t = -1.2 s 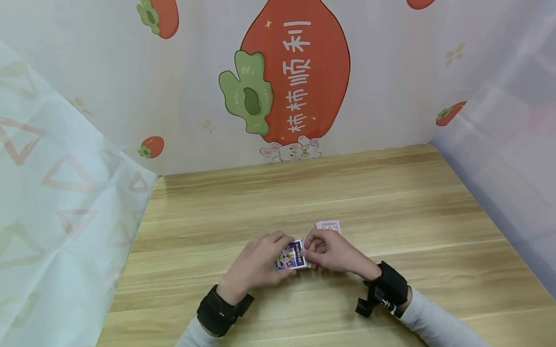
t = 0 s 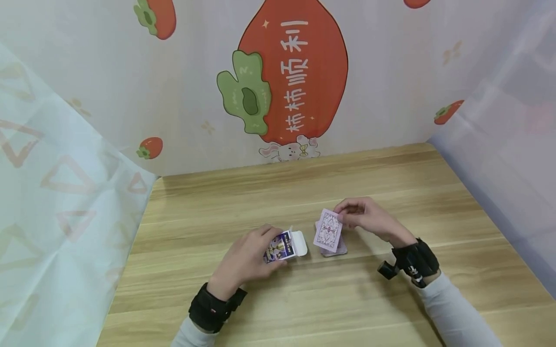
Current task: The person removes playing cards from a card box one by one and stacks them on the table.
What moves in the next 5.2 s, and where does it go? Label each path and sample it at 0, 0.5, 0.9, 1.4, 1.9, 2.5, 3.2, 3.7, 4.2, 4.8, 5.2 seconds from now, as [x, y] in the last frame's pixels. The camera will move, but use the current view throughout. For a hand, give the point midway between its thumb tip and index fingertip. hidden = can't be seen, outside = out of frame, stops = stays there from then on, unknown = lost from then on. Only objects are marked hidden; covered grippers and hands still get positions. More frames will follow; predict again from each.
purple playing card box: [278, 248] [281, 248] [281, 249] [281, 250] [285, 253] [290, 256] [285, 255] stops
pink-backed playing card: hidden hidden hidden hidden hidden hidden [308, 248] [316, 230] [328, 227] [330, 234] [330, 236]
left hand: [281, 249] [282, 250] [283, 251] [283, 251] [286, 254] [293, 259] [289, 256] [283, 250] stops
right hand: [334, 218] [332, 218] [330, 221] [327, 222] [309, 237] [304, 256] [309, 250] [326, 223] [333, 217] [329, 221] [326, 223]

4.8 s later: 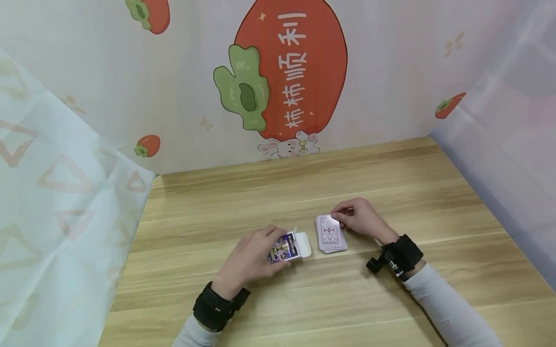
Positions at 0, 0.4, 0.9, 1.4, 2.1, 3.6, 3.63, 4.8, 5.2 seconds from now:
pink-backed playing card: hidden hidden hidden hidden hidden [300, 254] [300, 254] [330, 229] [330, 233]
right hand: [329, 218] [326, 220] [316, 224] [300, 250] [302, 257] [301, 257] [301, 257] [331, 213] [330, 218]

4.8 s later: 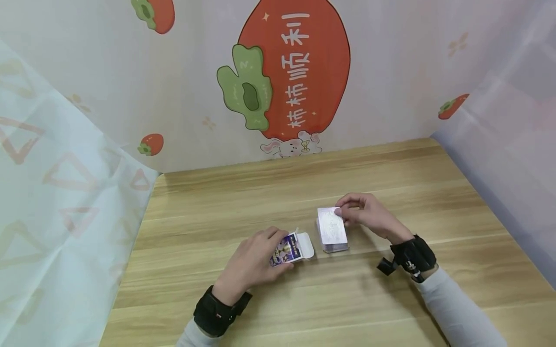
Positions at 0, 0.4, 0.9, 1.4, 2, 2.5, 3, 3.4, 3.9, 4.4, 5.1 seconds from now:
pink-backed playing card: hidden hidden hidden hidden hidden hidden [305, 245] [307, 234] [319, 221] [329, 229] [330, 231]
right hand: [333, 213] [332, 218] [331, 221] [328, 219] [307, 247] [305, 251] [306, 248] [318, 231] [331, 216] stops

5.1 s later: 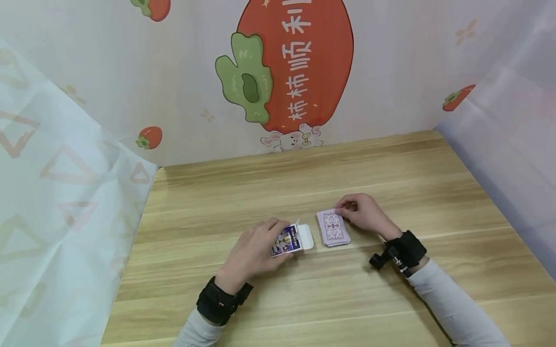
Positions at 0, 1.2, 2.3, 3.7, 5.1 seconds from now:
pink-backed playing card: hidden hidden hidden [319, 212] [334, 225]
right hand: [334, 212] [325, 212] [302, 241] [331, 208] [331, 212]

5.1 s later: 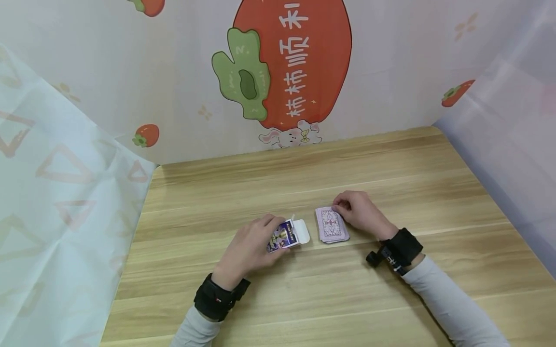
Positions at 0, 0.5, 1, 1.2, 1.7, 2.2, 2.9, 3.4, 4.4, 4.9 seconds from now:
purple playing card box: [281, 236] [282, 237] [285, 240] [286, 241] [290, 244] [290, 243] [286, 240] [280, 237] stops
pink-backed playing card: hidden hidden hidden hidden hidden hidden [304, 236] [307, 226] [326, 214] [331, 221]
left hand: [283, 237] [284, 238] [288, 241] [289, 242] [293, 245] [293, 245] [289, 242] [284, 238] stops
right hand: [330, 209] [325, 210] [310, 226] [305, 235] [303, 244] [305, 244] [307, 242] [319, 227] [334, 203] [331, 208]

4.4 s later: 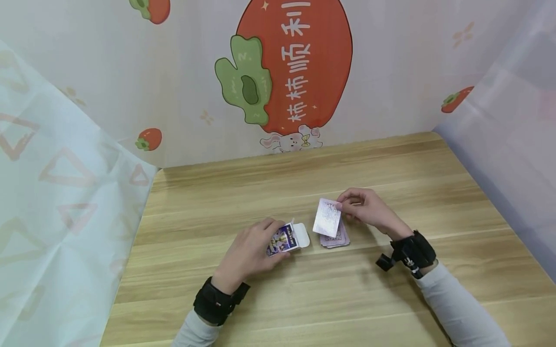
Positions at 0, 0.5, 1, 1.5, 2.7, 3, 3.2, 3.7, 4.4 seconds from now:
purple playing card box: [281, 239] [282, 240] [283, 241] [283, 241] [291, 246] [291, 245] [288, 243] [283, 239] [282, 238]
pink-backed playing card: hidden hidden hidden hidden hidden [305, 241] [306, 239] [308, 229] [315, 218]
right hand: [335, 207] [332, 212] [331, 213] [330, 214] [303, 248] [303, 248] [302, 247] [315, 231] [328, 217]

